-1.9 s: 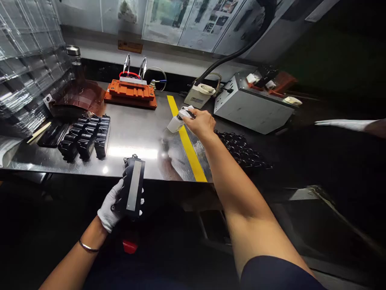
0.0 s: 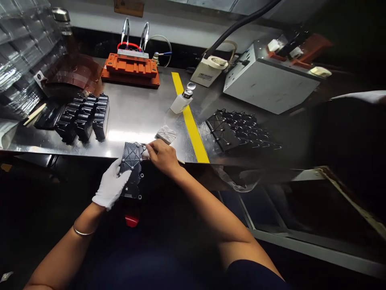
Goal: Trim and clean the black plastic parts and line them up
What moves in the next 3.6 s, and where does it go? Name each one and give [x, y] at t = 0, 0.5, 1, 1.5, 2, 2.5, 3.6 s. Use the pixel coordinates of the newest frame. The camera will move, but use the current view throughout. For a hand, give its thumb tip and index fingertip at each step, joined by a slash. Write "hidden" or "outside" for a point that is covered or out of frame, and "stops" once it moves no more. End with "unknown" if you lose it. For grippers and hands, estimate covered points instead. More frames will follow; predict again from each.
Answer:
thin trimming knife: [162, 154] [162, 153] [163, 153] [165, 151] [167, 158] [168, 161] [164, 170]
right hand: [148, 146]/[149, 149] [145, 146]/[147, 151] [145, 145]/[147, 150] [145, 144]/[146, 148] [147, 159]/[149, 163] [147, 158]/[150, 162] [146, 162]/[147, 167]

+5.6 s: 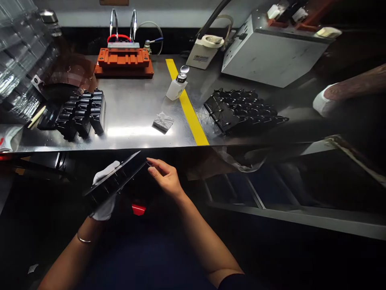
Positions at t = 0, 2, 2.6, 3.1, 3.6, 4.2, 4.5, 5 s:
black plastic housing with grey strip: [116, 182] hidden [122, 170] [122, 177] [123, 195] [123, 209] [126, 205] [131, 200]
thin trimming knife: [162, 171] [150, 180] [151, 190] [152, 177] [162, 166] [168, 161] [165, 161] [168, 173]
right hand: [147, 168]/[145, 159] [143, 178]/[140, 176] [142, 191]/[139, 189] [138, 179]/[134, 176] [152, 165]/[148, 162] [152, 178]/[147, 174] [152, 159]/[146, 159] [147, 169]/[149, 177]

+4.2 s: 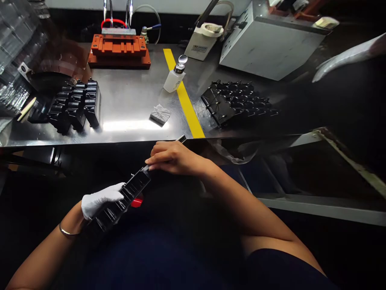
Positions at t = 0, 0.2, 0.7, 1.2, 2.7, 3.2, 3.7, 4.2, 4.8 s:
black plastic housing with grey strip: [121, 201] [124, 198] [129, 193] [130, 176] [133, 187] [133, 191] [132, 193] [133, 191] [135, 189]
thin trimming knife: [165, 153] [163, 153] [165, 165] [171, 168] [168, 179] [164, 173] [164, 173] [167, 172] [167, 184]
left hand: [124, 194]/[135, 194] [127, 183]/[136, 187] [135, 181]/[136, 180] [131, 186]/[118, 166] [125, 190]/[127, 182] [130, 194]/[133, 181] [131, 192]/[135, 182] [132, 190]/[137, 179] [132, 190]/[135, 176]
right hand: [149, 170]/[145, 167] [149, 151]/[143, 151] [144, 161]/[147, 170] [144, 178]/[160, 177] [152, 185]/[170, 191] [151, 210]/[161, 186] [149, 205]/[160, 185] [150, 199]/[161, 182] [160, 201]/[170, 192]

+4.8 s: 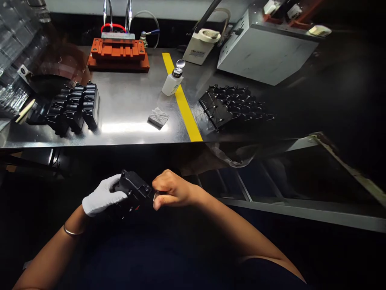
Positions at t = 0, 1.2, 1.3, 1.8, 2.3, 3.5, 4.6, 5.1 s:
black plastic housing with grey strip: [131, 192] [122, 178] [123, 178] [120, 177] [121, 181] [130, 176] [116, 177] [117, 175]
thin trimming knife: [163, 188] [148, 174] [148, 173] [151, 177] [154, 195] [168, 167] [153, 181] [152, 173]
left hand: [128, 194]/[132, 178] [120, 177]/[124, 171] [121, 179]/[124, 173] [120, 179]/[125, 174] [123, 192]/[127, 174] [126, 187]/[128, 184] [121, 188]/[127, 176] [120, 177]/[122, 166]
right hand: [155, 205]/[166, 196] [142, 171]/[143, 173] [144, 168]/[145, 172] [142, 174]/[144, 178] [144, 225]/[155, 208] [151, 175]/[151, 160] [138, 200]/[144, 192] [135, 182]/[146, 181]

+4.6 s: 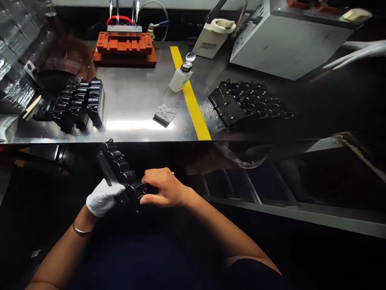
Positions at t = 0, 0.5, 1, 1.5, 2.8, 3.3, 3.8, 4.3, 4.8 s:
black plastic housing with grey strip: [121, 175] [121, 173] [126, 178] [127, 176] [120, 175] [119, 174] [117, 173] [119, 175] [102, 169]
thin trimming knife: [158, 180] [157, 172] [165, 159] [161, 171] [149, 172] [149, 173] [155, 168] [151, 174] [150, 180]
left hand: [126, 186]/[132, 174] [124, 175]/[126, 164] [122, 173]/[129, 165] [120, 172]/[125, 165] [118, 176]/[123, 163] [118, 176]/[124, 162] [116, 181]/[114, 174] [122, 180]/[122, 174] [123, 176]/[116, 163]
right hand: [142, 200]/[148, 191] [140, 181]/[151, 180] [143, 168]/[148, 171] [151, 175]/[152, 187] [141, 171]/[134, 167] [142, 172]/[134, 171] [149, 165]/[143, 166] [145, 168]/[138, 168] [144, 179]/[137, 183]

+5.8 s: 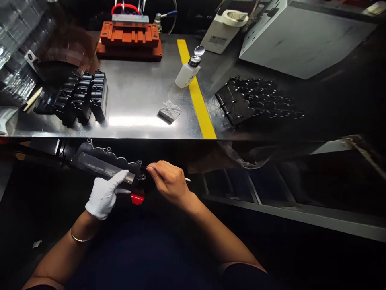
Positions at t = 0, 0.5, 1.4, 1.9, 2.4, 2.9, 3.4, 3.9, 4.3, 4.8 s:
black plastic housing with grey strip: [109, 164] [111, 164] [126, 171] [127, 172] [146, 175] [132, 191] [134, 196] [136, 200] [136, 195] [137, 195]
thin trimming knife: [166, 173] [170, 174] [174, 175] [173, 178] [169, 179] [158, 180] [158, 188] [161, 187] [160, 183] [162, 186]
left hand: [130, 173]/[127, 170] [133, 172]/[130, 170] [135, 173]/[139, 170] [130, 169]/[135, 168] [135, 173]/[138, 174] [133, 171]/[126, 181] [136, 178]/[128, 187] [138, 183]/[130, 190] [133, 177]/[128, 185] [135, 176]/[128, 186]
right hand: [149, 169]/[147, 173] [149, 169]/[150, 176] [151, 185]/[158, 188] [153, 196]/[165, 199] [144, 191]/[143, 165] [153, 176]/[143, 170] [151, 189]/[139, 178] [151, 182]/[143, 180] [151, 179]/[151, 190] [150, 183]/[151, 195]

